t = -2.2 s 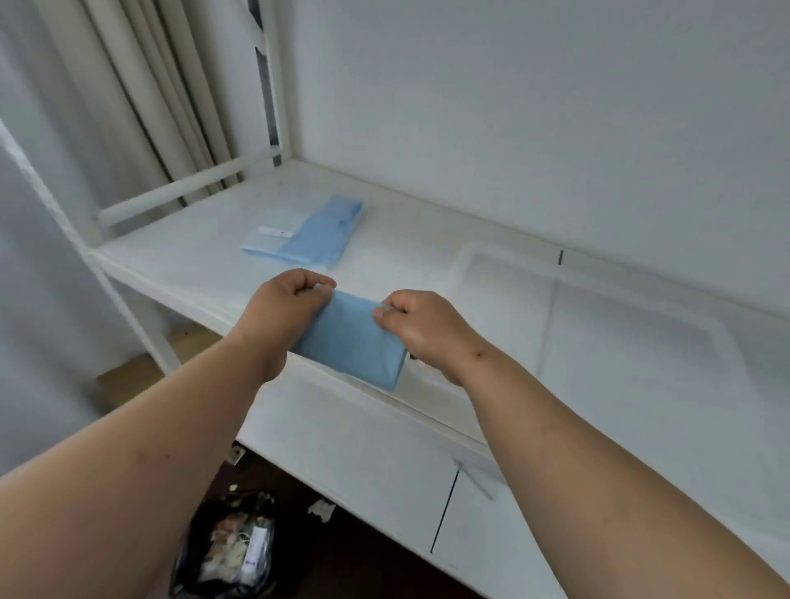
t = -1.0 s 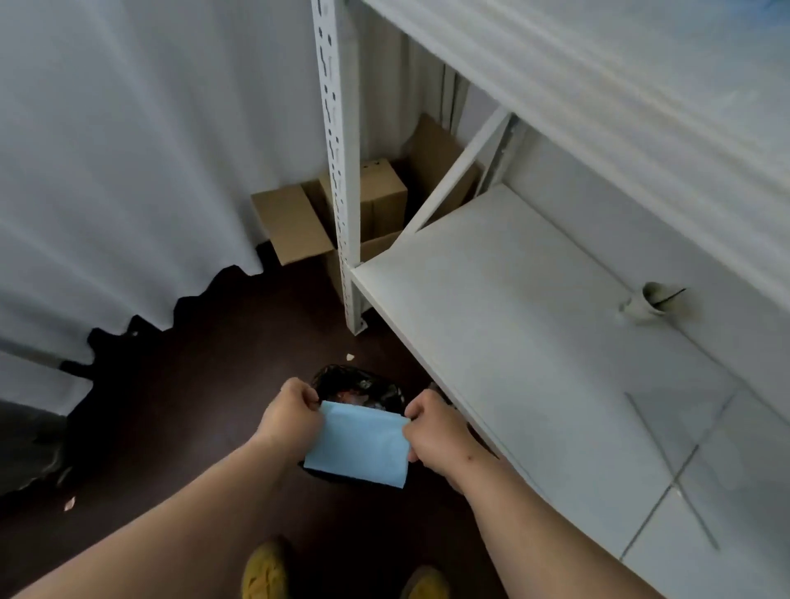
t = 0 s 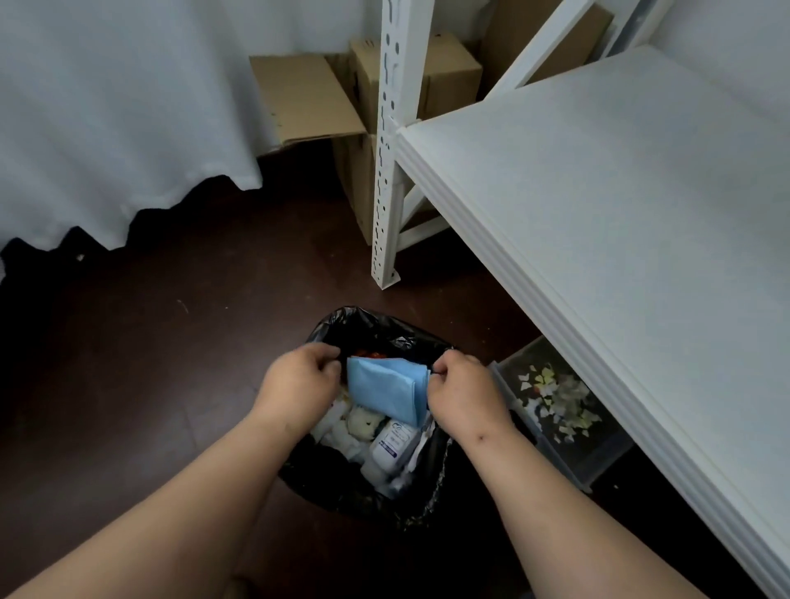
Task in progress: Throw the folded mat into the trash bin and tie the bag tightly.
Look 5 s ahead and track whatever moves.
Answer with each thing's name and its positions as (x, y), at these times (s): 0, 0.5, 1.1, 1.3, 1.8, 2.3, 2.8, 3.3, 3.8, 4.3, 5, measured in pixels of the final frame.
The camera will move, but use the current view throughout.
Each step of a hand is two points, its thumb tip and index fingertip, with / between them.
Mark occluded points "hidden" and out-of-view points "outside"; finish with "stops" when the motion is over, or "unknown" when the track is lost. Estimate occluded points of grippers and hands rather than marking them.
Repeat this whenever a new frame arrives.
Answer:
left hand: (329, 359)/(336, 347) (281, 363)/(285, 396) (285, 368)/(283, 377) (289, 371)/(291, 378) (286, 367)/(281, 385) (260, 414)/(261, 420) (250, 447)/(261, 439) (313, 400)/(321, 399) (268, 382)/(278, 372) (271, 354)/(292, 348) (286, 308)/(297, 305)
right hand: (441, 370)/(436, 362) (476, 376)/(457, 411) (485, 392)/(476, 394) (482, 384)/(473, 382) (461, 423)/(458, 435) (453, 463)/(446, 482) (449, 511)/(452, 509) (446, 471)/(452, 481) (466, 417)/(457, 407) (474, 389)/(470, 392) (462, 325)/(457, 325)

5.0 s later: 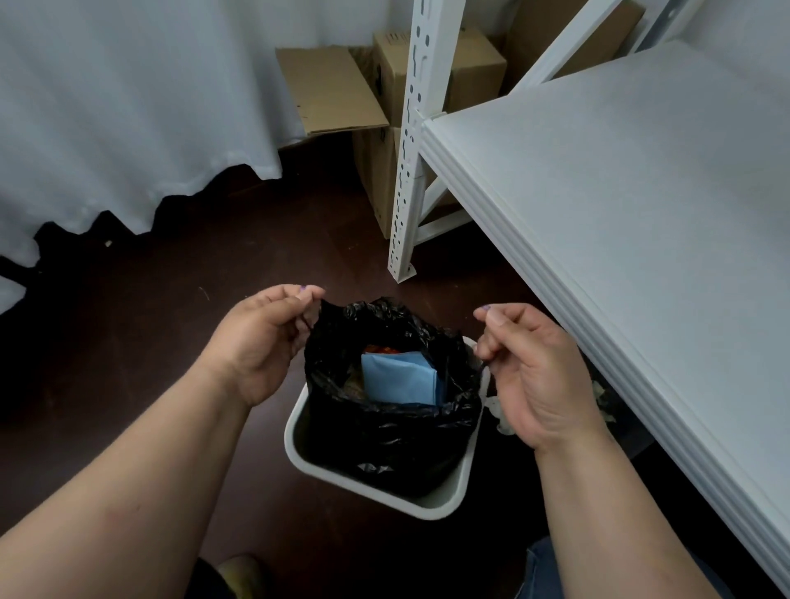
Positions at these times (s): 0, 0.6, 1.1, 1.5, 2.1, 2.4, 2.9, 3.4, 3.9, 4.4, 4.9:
black drawstring trash bag: (390, 413) (392, 429) (391, 459) (398, 434) (389, 427) (386, 426) (389, 422) (387, 428) (383, 424) (381, 439) (379, 435)
left hand: (311, 295)/(322, 292) (344, 278)/(364, 286) (476, 300)/(472, 322) (415, 317)/(435, 318) (399, 337)/(438, 329) (403, 326)/(424, 329) (295, 340)/(308, 352) (340, 316)/(340, 313) (307, 328)/(312, 320) (422, 332)/(418, 348) (384, 263)/(401, 276)
right hand: (484, 316)/(479, 315) (478, 308)/(472, 317) (385, 345)/(380, 333) (428, 300)/(420, 321) (439, 343)/(411, 339) (437, 327)/(412, 299) (505, 406)/(491, 419) (480, 335)/(480, 347) (497, 367)/(500, 369) (444, 274)/(418, 292) (395, 344)/(381, 344)

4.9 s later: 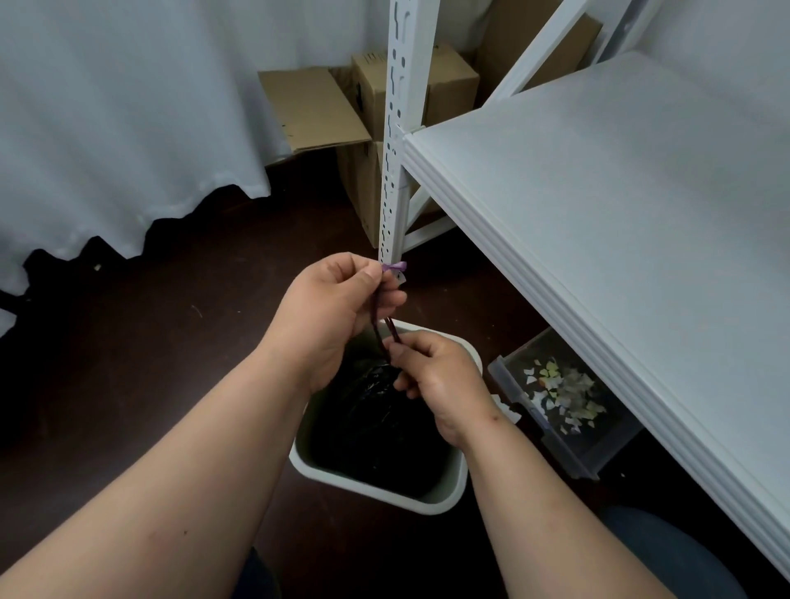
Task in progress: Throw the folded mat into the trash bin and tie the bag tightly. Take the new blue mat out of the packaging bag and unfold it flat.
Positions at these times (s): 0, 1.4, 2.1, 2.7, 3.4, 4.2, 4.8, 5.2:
black drawstring trash bag: (380, 427) (380, 437) (378, 421) (384, 417) (402, 411) (402, 411) hidden hidden
left hand: (376, 268)/(392, 279) (397, 362)/(411, 366) (365, 346)/(370, 353) (357, 328)/(369, 323) (400, 276)/(399, 257) unknown
right hand: (390, 345)/(377, 345) (418, 358)/(401, 352) (413, 357)/(435, 380) (435, 354)/(443, 361) (432, 312)/(434, 294) unknown

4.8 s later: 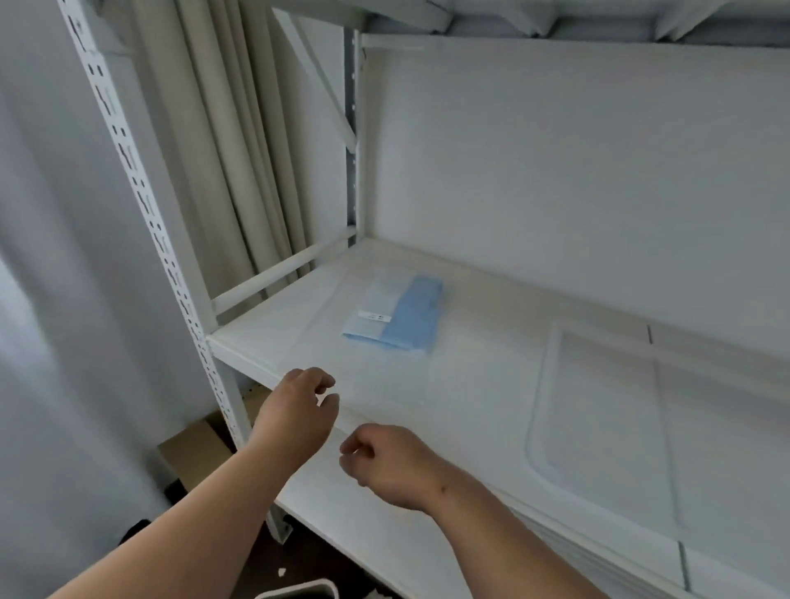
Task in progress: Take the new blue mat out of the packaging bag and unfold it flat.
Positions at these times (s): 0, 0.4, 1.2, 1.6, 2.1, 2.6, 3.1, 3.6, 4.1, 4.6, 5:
left hand: (332, 388)/(332, 376) (344, 397)/(343, 396) (343, 384)/(345, 364) (334, 373)/(336, 380) (338, 342)/(328, 340) (344, 349)/(327, 374) (341, 361)/(336, 373) (331, 373)/(325, 378) (327, 373)/(323, 379) (307, 349)/(308, 365) (309, 350)/(311, 359)
right hand: (343, 453)/(342, 447) (404, 413)/(401, 383) (363, 395)/(377, 386) (354, 399)/(372, 401) (370, 385)/(368, 398) (348, 370)/(357, 375) (346, 373)/(358, 378) (357, 361)/(368, 373) (344, 367)/(351, 368) (329, 363)/(331, 374) (314, 342)/(316, 344)

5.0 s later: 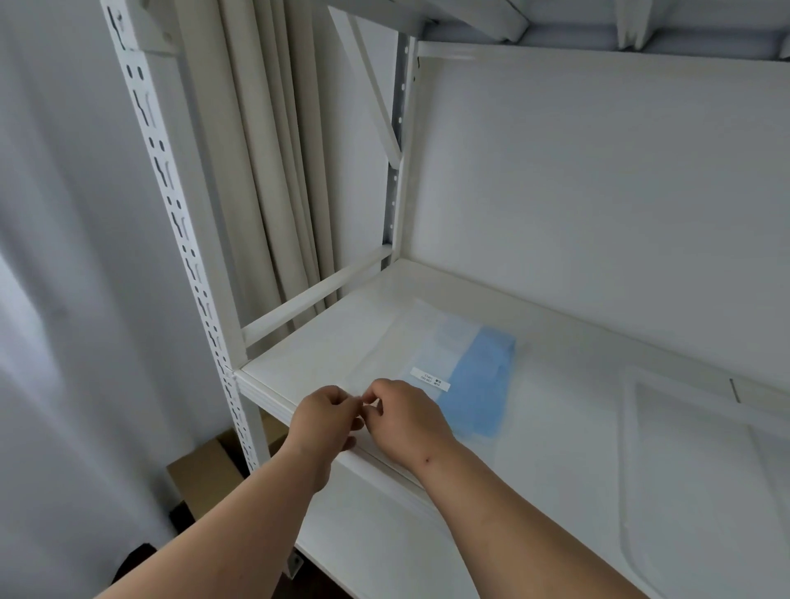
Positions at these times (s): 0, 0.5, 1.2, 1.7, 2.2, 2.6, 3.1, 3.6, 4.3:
blue and white mat: (458, 374) (453, 372) (461, 365) (463, 365) (461, 370) (473, 364) (475, 368) (466, 364) (466, 364)
clear plastic packaging bag: (433, 383) (428, 382) (430, 371) (427, 369) (430, 378) (436, 377) (436, 378) (437, 369) (436, 364)
left hand: (355, 401)/(358, 412) (334, 411)/(344, 418) (368, 400)/(351, 425) (342, 410)/(338, 426) (388, 458)/(385, 457) (407, 464)/(405, 435) (406, 465)/(403, 473) (405, 456)/(404, 461) (422, 443)/(420, 454)
right hand: (364, 396)/(364, 395) (366, 386)/(372, 401) (377, 382)/(380, 395) (411, 388)/(400, 389) (399, 433)/(400, 437) (422, 396)/(429, 413) (448, 418)/(451, 429) (482, 378)/(484, 399) (481, 409)/(479, 410)

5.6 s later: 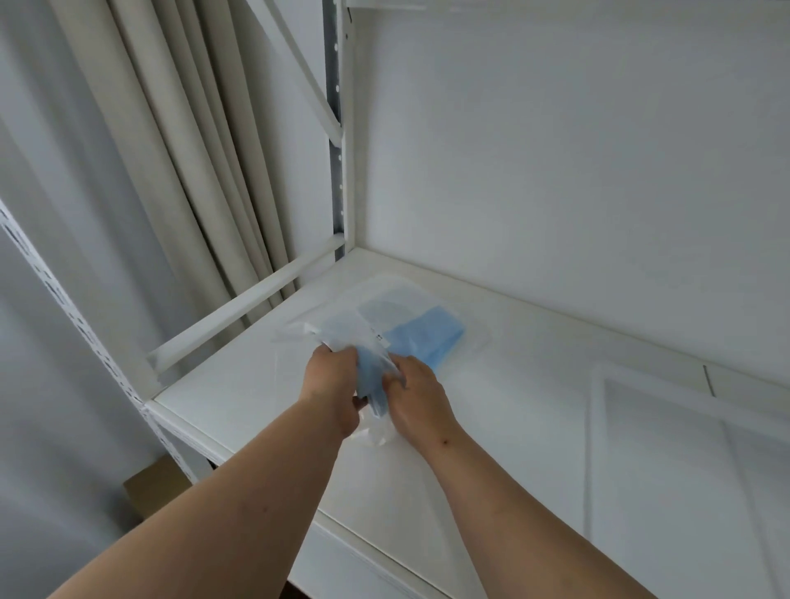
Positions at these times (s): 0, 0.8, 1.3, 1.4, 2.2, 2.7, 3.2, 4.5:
blue and white mat: (397, 342) (300, 341) (92, 303) (80, 273) (442, 402) (425, 544) (396, 499) (403, 465)
clear plastic packaging bag: (383, 340) (393, 319) (391, 334) (370, 355) (370, 355) (349, 360) (343, 360) (339, 361)
left hand: (356, 357)/(359, 344) (248, 305)/(257, 290) outside outside (332, 416)/(345, 425) (328, 452)/(335, 459) (318, 483)/(316, 492) (317, 516)/(350, 450)
right hand: (386, 370)/(377, 360) (410, 340)/(411, 324) (377, 383)/(390, 346) (353, 410)/(373, 362) (488, 418)/(494, 380) (445, 437)/(450, 446) (412, 413)/(407, 403) (465, 409)/(452, 406)

